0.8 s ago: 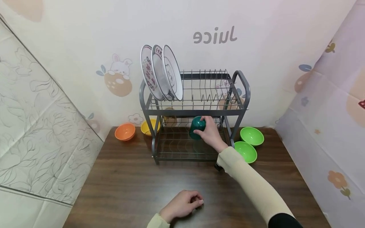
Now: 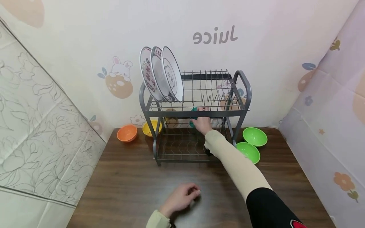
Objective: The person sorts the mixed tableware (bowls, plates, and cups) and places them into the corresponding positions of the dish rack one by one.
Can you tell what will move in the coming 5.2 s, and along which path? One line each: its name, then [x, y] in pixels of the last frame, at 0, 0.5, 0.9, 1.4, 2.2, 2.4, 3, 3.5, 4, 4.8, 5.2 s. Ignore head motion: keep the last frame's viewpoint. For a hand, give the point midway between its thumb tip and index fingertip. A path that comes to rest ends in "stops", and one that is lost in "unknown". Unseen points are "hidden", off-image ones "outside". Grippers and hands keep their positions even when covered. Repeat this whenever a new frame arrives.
left hand: [205, 194] [174, 176] [179, 179] [195, 187] [198, 189] [188, 182] [153, 160] [138, 142] [138, 138] [139, 143] [140, 147]
right hand: [199, 116] [200, 115] [201, 113] [201, 113] [218, 147] [230, 159] [249, 174] [256, 173] [269, 172] [262, 176] [243, 180]

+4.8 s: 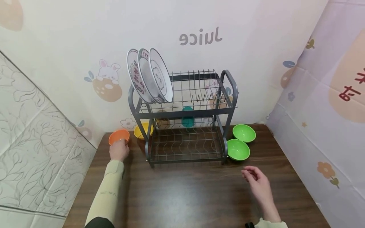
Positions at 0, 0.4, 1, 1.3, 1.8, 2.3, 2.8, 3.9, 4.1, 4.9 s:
orange bowl: [119, 137] [120, 143] [121, 152] [123, 156] [136, 160] [146, 169] [175, 181] [194, 197] [193, 198] [198, 193]
left hand: [130, 145] [132, 149] [135, 157] [136, 160] [143, 165] [149, 171] [178, 181] [198, 188] [198, 188] [187, 181]
right hand: [251, 170] [234, 176] [232, 179] [234, 176] [241, 172] [234, 174] [221, 180] [207, 192] [207, 195] [215, 191]

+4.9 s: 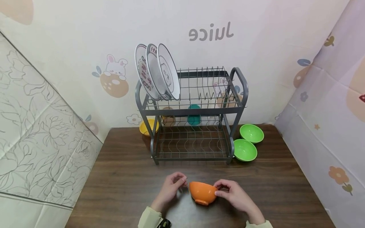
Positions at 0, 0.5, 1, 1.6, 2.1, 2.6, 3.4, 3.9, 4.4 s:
orange bowl: [203, 193] [213, 177] [216, 168] [217, 164] [218, 158] [218, 155] [217, 154] [217, 158] [219, 144]
left hand: [192, 180] [189, 181] [191, 181] [192, 182] [190, 181] [187, 182] [187, 182] [194, 184] [197, 186]
right hand: [220, 192] [230, 182] [234, 175] [234, 169] [236, 164] [236, 162] [235, 162] [233, 155] [235, 143]

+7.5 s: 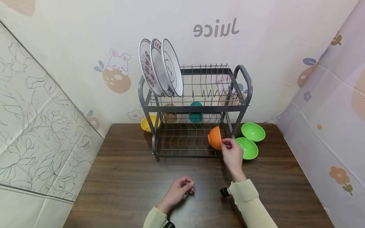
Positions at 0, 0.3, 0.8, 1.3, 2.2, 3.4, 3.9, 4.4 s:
pinkish-purple translucent cup: [148, 137] [148, 137] [148, 137] [148, 137] [148, 137] [136, 169] [156, 180] [185, 176]
left hand: [199, 185] [194, 182] [176, 171] [153, 148] [158, 139] [146, 158] [161, 170] [181, 167]
right hand: [228, 142] [230, 145] [235, 153] [236, 162] [233, 165] [232, 164] [220, 166] [205, 171]

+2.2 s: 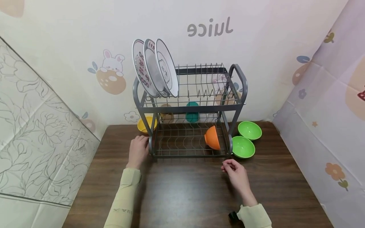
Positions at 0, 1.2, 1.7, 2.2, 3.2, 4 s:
pinkish-purple translucent cup: [145, 138] [133, 171] [153, 182] [182, 177] [189, 162] [200, 126]
left hand: [154, 140] [142, 159] [158, 172] [178, 167] [186, 162] [183, 168]
right hand: [230, 164] [229, 164] [217, 165] [202, 171] [196, 161] [205, 122]

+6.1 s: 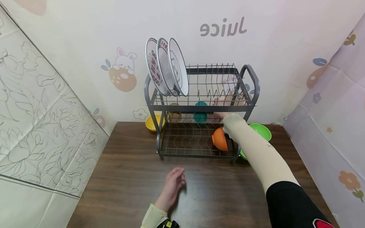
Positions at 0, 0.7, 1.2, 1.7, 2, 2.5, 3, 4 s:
green bowl: [244, 153] [244, 153] [244, 153] [244, 153] [244, 153] [253, 148] [253, 151] [238, 174]
left hand: [189, 172] [191, 173] [192, 172] [191, 171] [187, 170] [171, 165] [162, 164] [191, 169]

